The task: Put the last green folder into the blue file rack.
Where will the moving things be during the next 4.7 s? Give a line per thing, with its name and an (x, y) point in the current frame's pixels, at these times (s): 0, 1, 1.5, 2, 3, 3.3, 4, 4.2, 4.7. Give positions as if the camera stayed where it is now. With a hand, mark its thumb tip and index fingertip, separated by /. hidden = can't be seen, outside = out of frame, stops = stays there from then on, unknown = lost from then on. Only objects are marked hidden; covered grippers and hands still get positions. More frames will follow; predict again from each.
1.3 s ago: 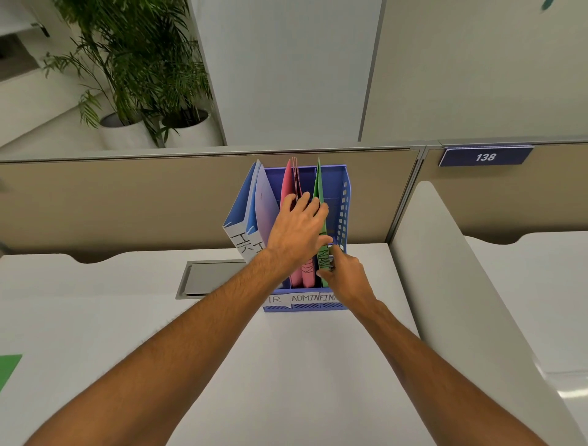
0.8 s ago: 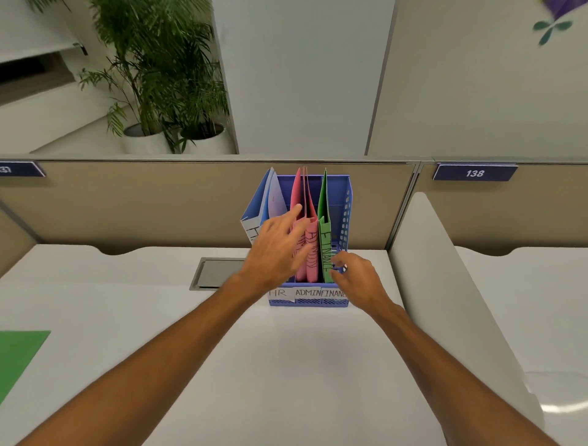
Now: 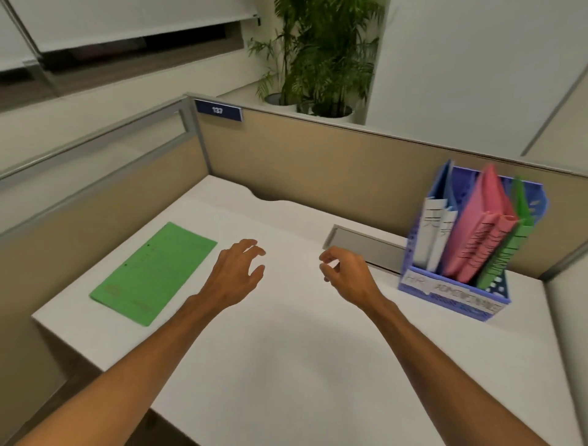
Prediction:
green FINANCE folder: (154, 272) (196, 292) (192, 297) (190, 276) (356, 213) (482, 164) outside outside outside
left hand: (255, 267)/(256, 254) (130, 274)/(123, 264) (124, 269)/(119, 263) (126, 247)/(119, 241) (359, 283)/(349, 244) (479, 281)/(483, 207) outside outside (555, 255)/(562, 209)
right hand: (316, 263)/(315, 259) (175, 270)/(184, 273) (174, 270)/(181, 274) (153, 240)/(160, 245) (353, 234)/(367, 235) (495, 223)/(533, 218) outside outside outside

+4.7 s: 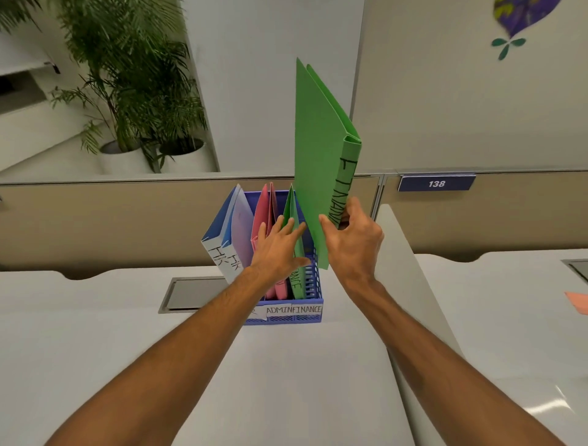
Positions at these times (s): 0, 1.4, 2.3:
green FINANCE folder: (325, 164) (304, 233) (304, 243)
left hand: (309, 260)/(303, 218) (292, 266)/(296, 219) (290, 268)/(300, 223)
right hand: (319, 216)/(337, 203) (298, 269)/(310, 250) (309, 290)/(318, 272)

